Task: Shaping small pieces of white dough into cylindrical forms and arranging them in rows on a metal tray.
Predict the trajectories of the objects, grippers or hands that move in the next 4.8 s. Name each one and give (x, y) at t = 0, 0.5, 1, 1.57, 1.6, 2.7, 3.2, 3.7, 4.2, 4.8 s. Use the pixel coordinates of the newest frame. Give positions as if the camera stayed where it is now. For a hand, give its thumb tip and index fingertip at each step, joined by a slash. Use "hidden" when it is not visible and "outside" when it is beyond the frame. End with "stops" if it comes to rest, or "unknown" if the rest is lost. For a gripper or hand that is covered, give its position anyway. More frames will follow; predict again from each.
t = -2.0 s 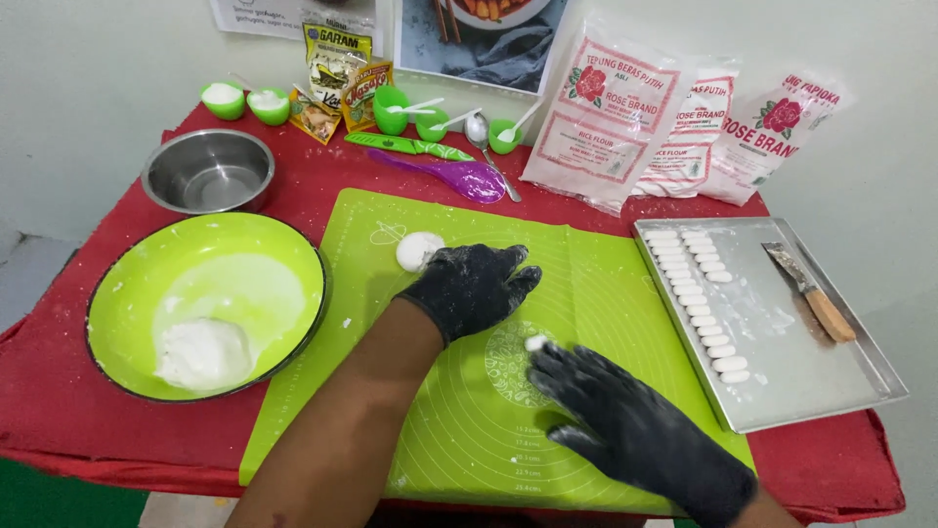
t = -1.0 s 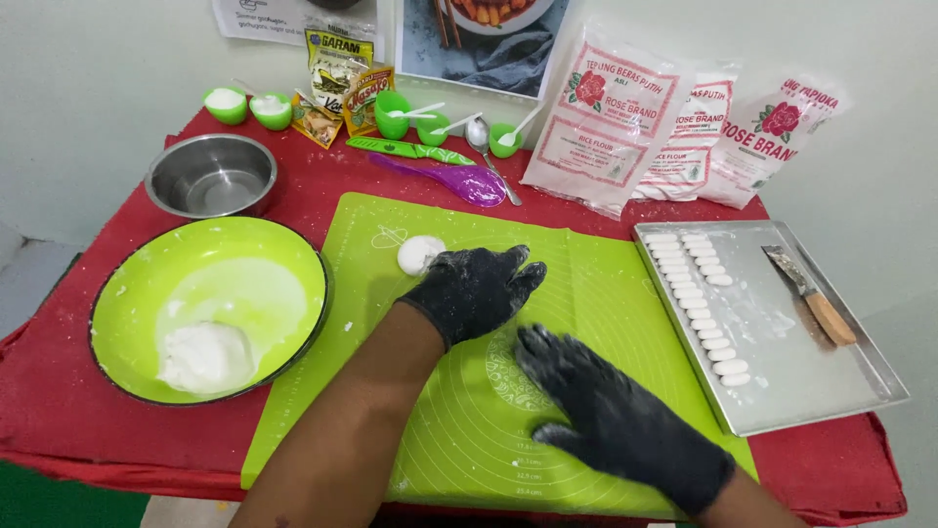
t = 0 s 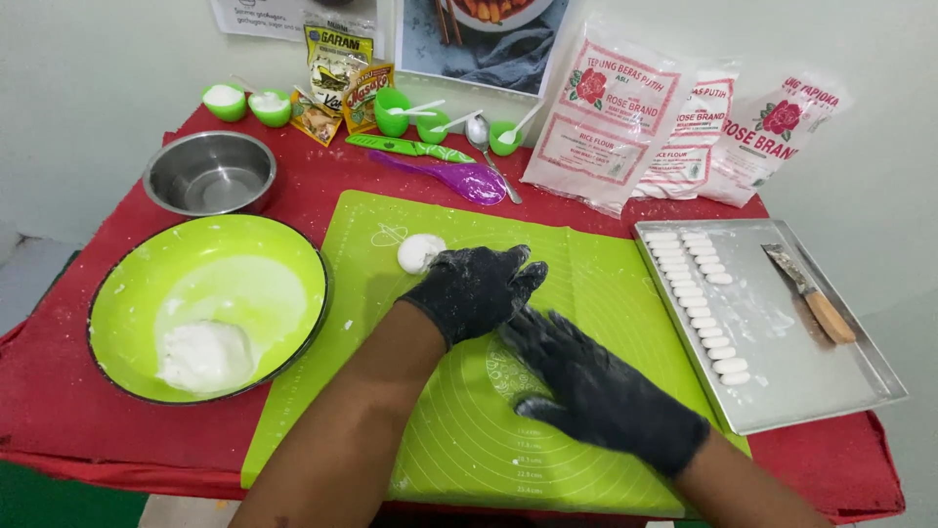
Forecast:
left hand: (510, 296)/(541, 270) (510, 294)/(539, 270) (516, 299)/(538, 274) (521, 293)/(542, 272) (518, 293)/(542, 272) (530, 286)/(533, 272) (516, 303)/(538, 275) (513, 296)/(539, 274) (513, 290)/(539, 271) (508, 296)/(541, 273)
right hand: (516, 409)/(504, 332) (533, 364)/(546, 296) (519, 343)/(532, 299) (559, 425)/(549, 372) (565, 424)/(554, 374) (559, 418)/(549, 373) (516, 364)/(541, 308) (518, 363)/(544, 300) (563, 439)/(554, 378) (495, 377)/(503, 308)

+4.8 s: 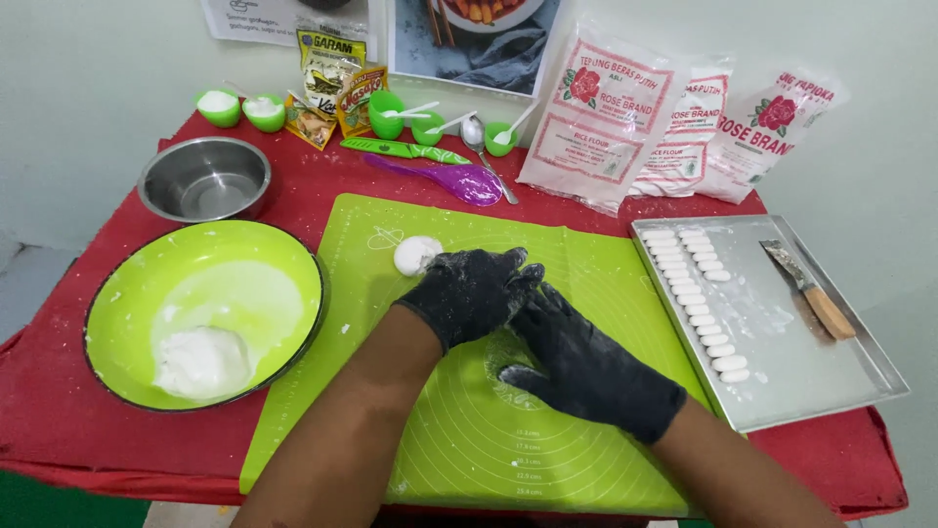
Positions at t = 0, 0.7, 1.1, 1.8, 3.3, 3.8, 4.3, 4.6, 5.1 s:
small white dough piece: (542, 357) (539, 357) (537, 358) (533, 360) hidden (525, 356) (627, 322) (680, 305) (757, 280)
left hand: (505, 295)/(538, 272) (503, 291)/(539, 269) (513, 295)/(535, 271) (510, 290)/(535, 269) (505, 294)/(536, 270) (513, 292)/(538, 270) (513, 292)/(535, 273) (513, 291)/(534, 264) (541, 287)/(534, 262)
right hand: (491, 376)/(498, 307) (548, 466)/(536, 384) (519, 382)/(515, 314) (549, 481)/(538, 394) (521, 395)/(511, 326) (558, 440)/(535, 372) (520, 368)/(514, 353) (538, 342)/(538, 318) (769, 278)/(770, 260)

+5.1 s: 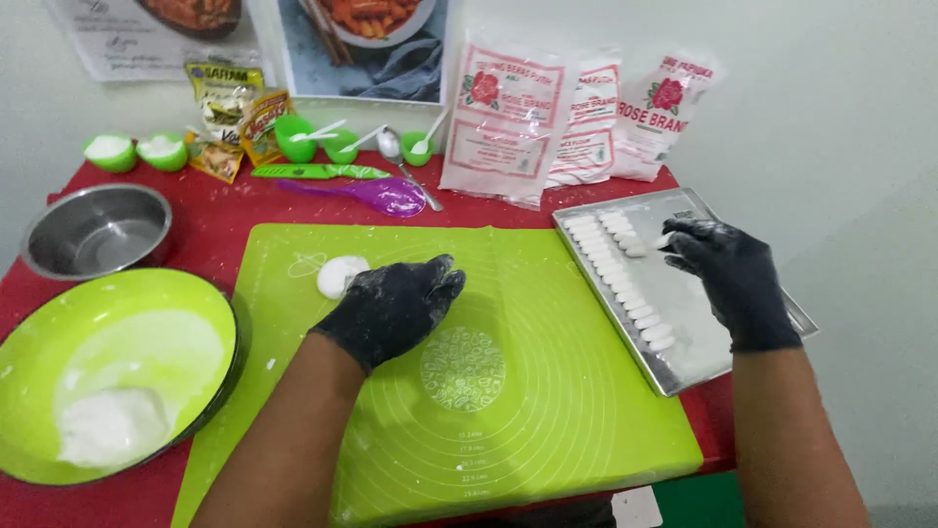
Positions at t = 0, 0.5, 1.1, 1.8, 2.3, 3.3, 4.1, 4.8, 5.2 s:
small white dough piece: (664, 241) (646, 246) (641, 251) stops
left hand: (460, 287)/(454, 263) (463, 286)/(460, 259) (463, 287)/(457, 260) (464, 286)/(456, 259) (456, 286)/(447, 259) (456, 290)/(447, 258) (455, 290)/(445, 260) (444, 230)/(439, 193) (351, 195)/(326, 168)
right hand: (672, 237)/(671, 220) (647, 242)/(649, 229) (647, 239)/(651, 228) (666, 247)/(673, 231) (656, 260)/(666, 238) (671, 253)/(674, 241) (664, 269)/(671, 260) (763, 215)/(745, 260) (439, 313)/(433, 283)

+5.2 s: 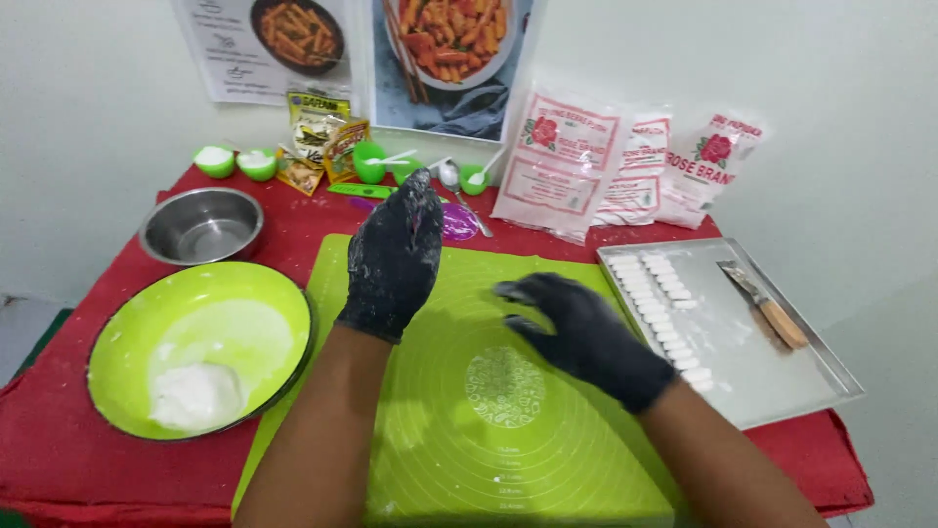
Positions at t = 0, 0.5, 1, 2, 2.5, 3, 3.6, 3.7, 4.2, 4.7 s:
left hand: (442, 202)/(424, 176) (447, 232)/(412, 231) (439, 242)/(421, 256) (440, 235)/(416, 254) (438, 234)/(423, 253) (450, 220)/(432, 222) (448, 220)/(436, 239) (449, 222)/(437, 240) (454, 225)/(440, 241) (440, 227)/(428, 234)
right hand: (503, 319)/(501, 291) (429, 280)/(433, 266) (424, 270)/(417, 264) (422, 270)/(439, 266) (435, 262)/(442, 264) (429, 266)/(436, 262) (435, 269)/(438, 263) (434, 271)/(436, 262) (428, 294)/(432, 267) (420, 286)/(425, 260)

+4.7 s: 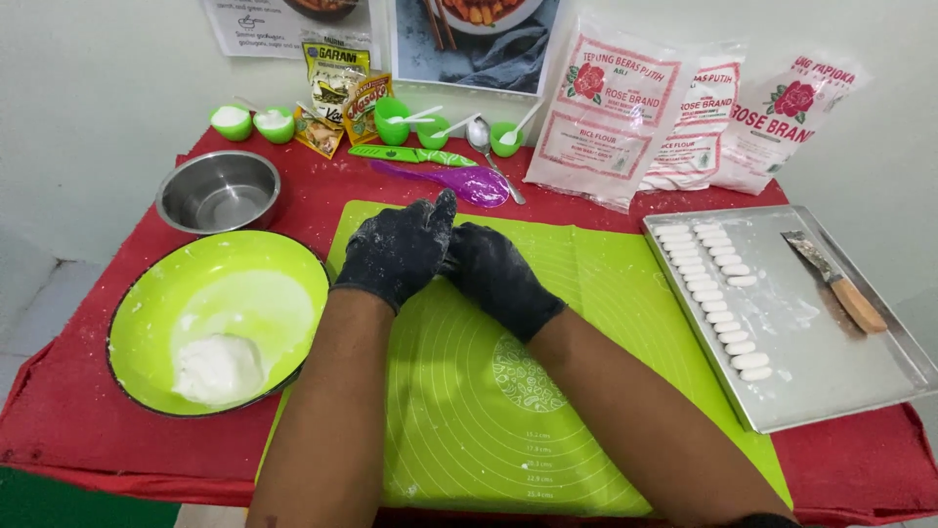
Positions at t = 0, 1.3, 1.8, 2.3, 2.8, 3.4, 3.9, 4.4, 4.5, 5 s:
right hand: (436, 272)/(441, 245) (454, 256)/(450, 241) (445, 251)/(447, 235) (448, 256)/(455, 245) (451, 242)/(456, 242) (458, 257)/(460, 238) (447, 264)/(448, 246) (467, 243)/(462, 229) (459, 254)/(459, 239) (448, 256)/(461, 259)

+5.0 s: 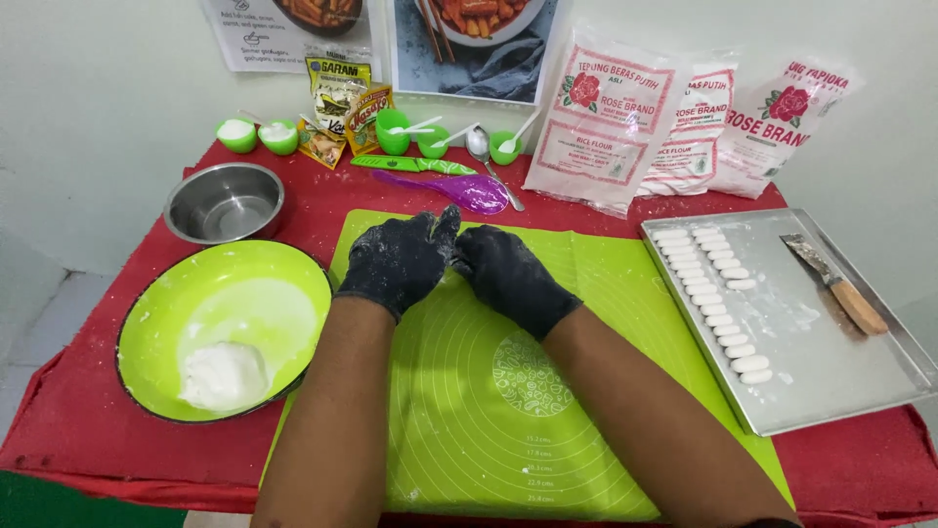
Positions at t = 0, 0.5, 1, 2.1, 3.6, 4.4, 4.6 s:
small white dough piece: (463, 247) (468, 239) (488, 224) hidden hidden (526, 283) (529, 280)
left hand: (471, 214)/(447, 208) (468, 213)/(447, 211) (465, 212)/(447, 210) (475, 212)/(463, 213) (532, 269)/(522, 243) (532, 254)/(520, 252) (526, 260)/(522, 252)
right hand: (447, 262)/(461, 265) (461, 255)/(463, 232) (490, 214)/(485, 217) (492, 324)/(500, 314) (505, 335)/(506, 315) (516, 291)/(526, 287) (529, 289)/(526, 271)

